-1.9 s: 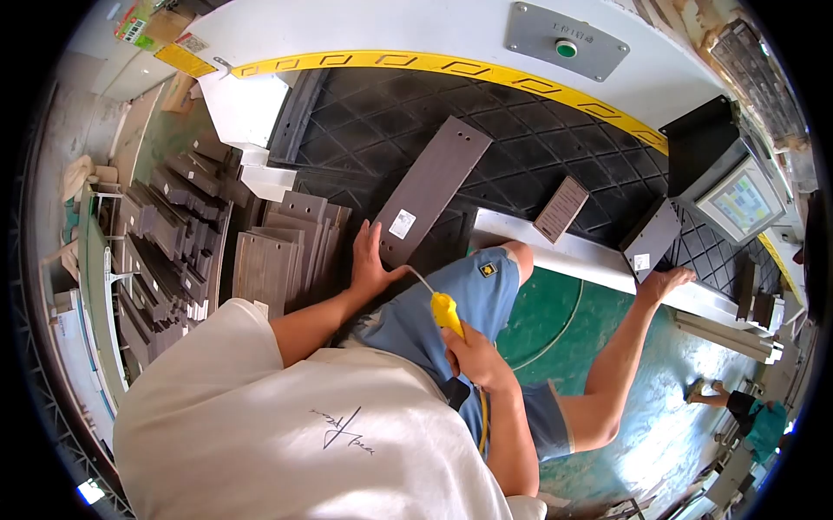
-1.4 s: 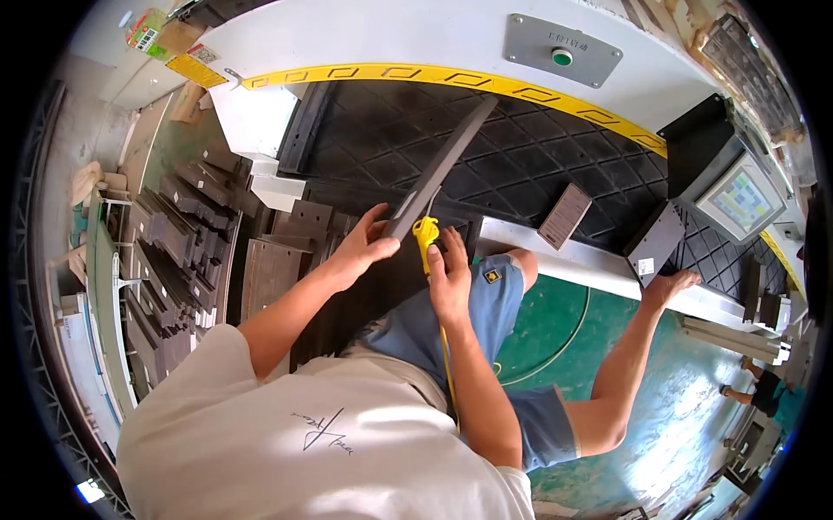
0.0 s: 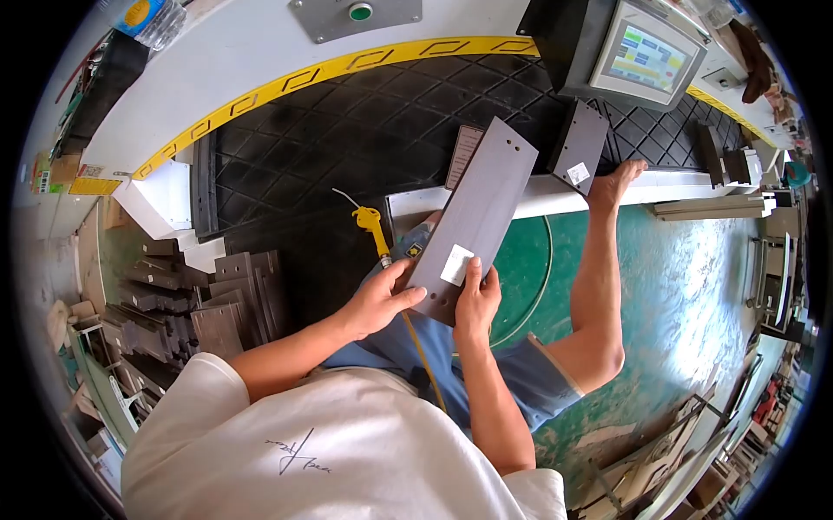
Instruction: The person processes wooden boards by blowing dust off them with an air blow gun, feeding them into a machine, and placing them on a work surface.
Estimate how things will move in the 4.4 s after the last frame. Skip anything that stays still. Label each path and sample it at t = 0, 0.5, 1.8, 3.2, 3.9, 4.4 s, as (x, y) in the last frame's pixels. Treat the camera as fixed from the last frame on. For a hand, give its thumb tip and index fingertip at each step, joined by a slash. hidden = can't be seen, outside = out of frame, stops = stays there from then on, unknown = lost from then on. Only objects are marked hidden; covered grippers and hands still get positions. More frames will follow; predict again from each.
yellow air blow gun: (371, 225) (371, 225) (371, 225) (364, 224) (410, 275) (346, 205)
long narrow brown board: (474, 218) (557, 180) (546, 132) (563, 153) stops
wide grooved brown board: (217, 331) (217, 331) (217, 331) (227, 359) (319, 211) (324, 214)
left hand: (424, 290)/(427, 265) (251, 246)/(255, 236) (185, 337)/(186, 331) (256, 369)/(207, 337) (353, 210)/(314, 171) (312, 236)/(291, 228)
right hand: (477, 258)/(474, 258) (557, 211)/(554, 223) (560, 140)/(553, 146) (363, 265)/(381, 233) (423, 283)/(399, 294) (342, 215)/(353, 202)

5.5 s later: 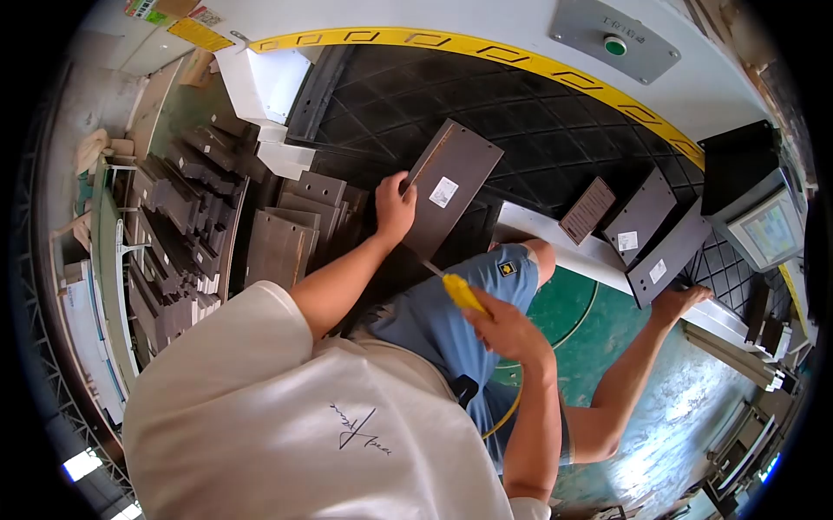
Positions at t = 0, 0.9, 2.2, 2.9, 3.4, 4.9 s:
yellow air blow gun: (461, 292) (454, 281) (477, 267) (513, 206) (513, 300) (533, 263)
wide grooved brown board: (445, 188) (447, 189) (414, 162) (421, 164) (463, 193) (465, 190)
left hand: (413, 187)/(406, 174) (393, 209)/(389, 201) (396, 205)/(391, 167) (395, 215)/(395, 169) (450, 237)/(448, 201) (421, 192)/(418, 196)
right hand: (468, 312)/(476, 300) (456, 310)/(462, 283) (486, 275)/(476, 275) (511, 219)/(502, 211) (506, 327)/(510, 311) (512, 272)/(515, 259)

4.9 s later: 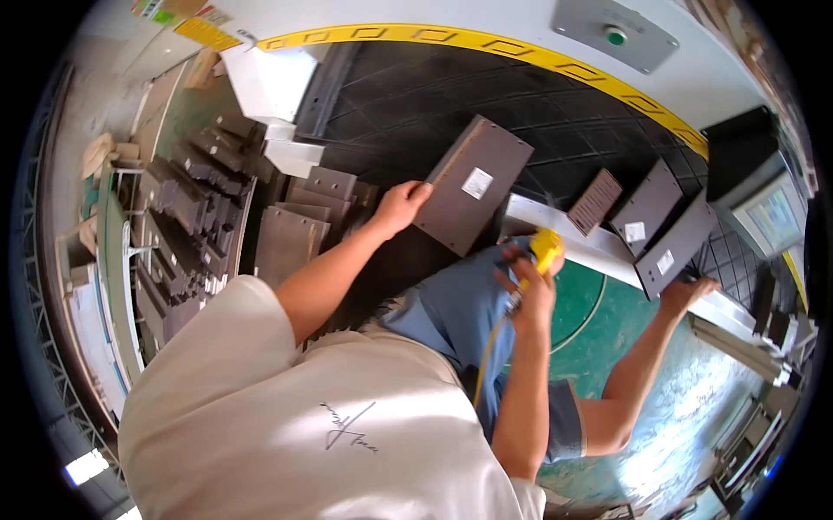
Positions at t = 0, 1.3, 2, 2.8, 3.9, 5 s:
yellow air blow gun: (543, 253) (440, 219) (440, 219) (440, 219) (440, 219) (480, 262)
wide grooved brown board: (474, 183) (719, 298) (671, 219) (655, 205) stops
wide grooved brown board: (286, 247) (286, 247) (294, 279) (374, 193) (444, 120) (457, 153)
left hand: (431, 186)/(428, 190) (328, 168)/(327, 146) (312, 296)/(276, 240) (398, 193)/(354, 131) (451, 179)/(420, 128) (443, 220)/(408, 168)
right hand: (523, 263)/(525, 249) (701, 320)/(699, 311) (649, 239)/(644, 238) (560, 202)/(603, 228) (450, 247)/(474, 226) (470, 286)/(481, 265)

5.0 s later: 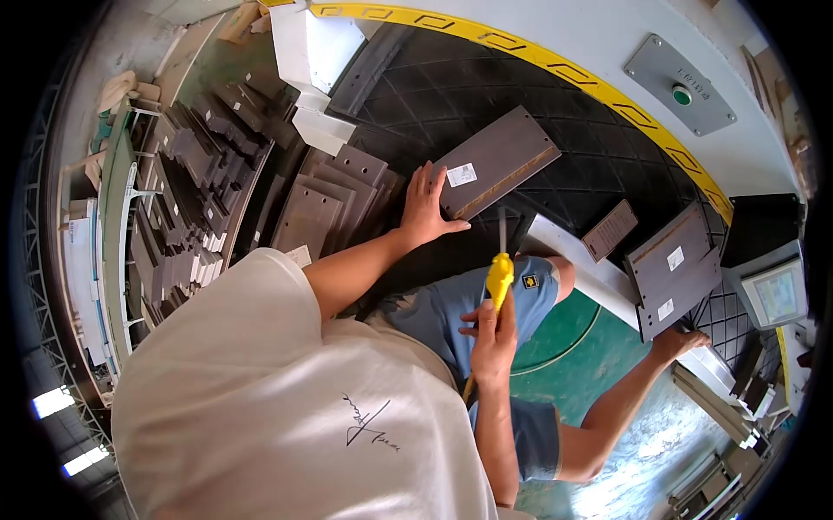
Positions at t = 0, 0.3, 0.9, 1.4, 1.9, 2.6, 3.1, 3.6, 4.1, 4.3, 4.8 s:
yellow air blow gun: (500, 278) (467, 275) (522, 247) (488, 236) (477, 243) (520, 218) (518, 214) (532, 227) (526, 235) (523, 227) (490, 210)
wide grooved brown board: (496, 164) (495, 168) (488, 195) stops
left hand: (465, 226)/(442, 166) (462, 230)/(444, 172) (450, 257)/(436, 199) (452, 257)/(431, 197) (451, 259)/(427, 197) (451, 257)/(420, 199) (455, 257)/(441, 196) (495, 230)/(490, 178) (499, 207)/(486, 173) (496, 220)/(497, 188) (454, 204)/(441, 175)
right hand: (488, 301)/(500, 281) (474, 290)/(487, 271) (522, 264)/(522, 256) (495, 248)/(489, 250) (487, 252)/(482, 244) (519, 235)/(522, 228) (520, 229)/(518, 229) (531, 239)/(531, 235) (523, 248)/(535, 237) (518, 240)/(531, 229) (487, 223)/(500, 210)

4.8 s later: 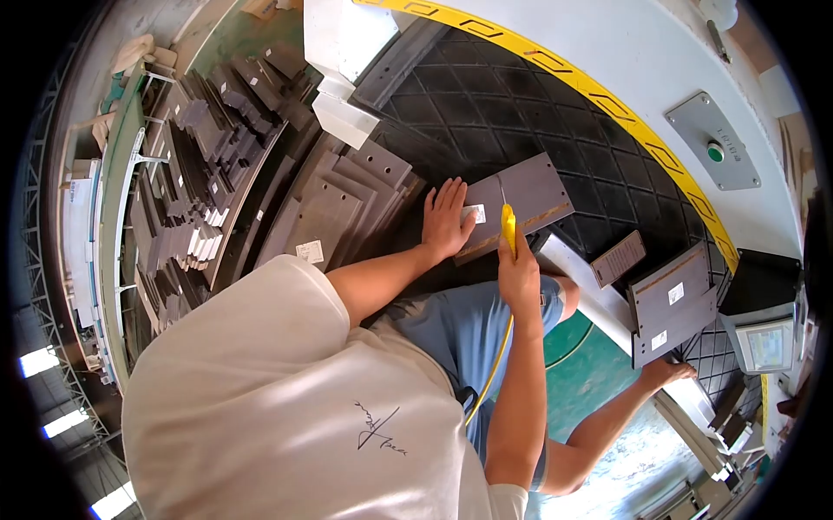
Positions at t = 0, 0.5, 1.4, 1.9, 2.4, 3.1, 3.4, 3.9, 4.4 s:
yellow air blow gun: (509, 226) (508, 226) (577, 267) (504, 343) (555, 352) (550, 322) hidden hidden hidden
wide grooved brown board: (508, 207) (509, 207) (509, 209) (511, 205) (504, 216) (522, 189) (574, 239) (602, 301) (613, 311)
left hand: (473, 214)/(463, 184) (471, 215)/(463, 184) (470, 206)/(466, 187) (503, 260)/(512, 198) (470, 185)/(513, 207) (509, 212)/(517, 175) (526, 304)/(570, 231) (583, 295)/(577, 283) (593, 314)/(590, 301)
right hand: (506, 241)/(518, 228) (505, 240)/(518, 225) (570, 282)/(564, 275) (501, 364)/(503, 345) (546, 377)/(539, 361) (534, 339)/(537, 319) (550, 291)/(545, 256) (588, 352)/(588, 321) (567, 374)/(572, 347)

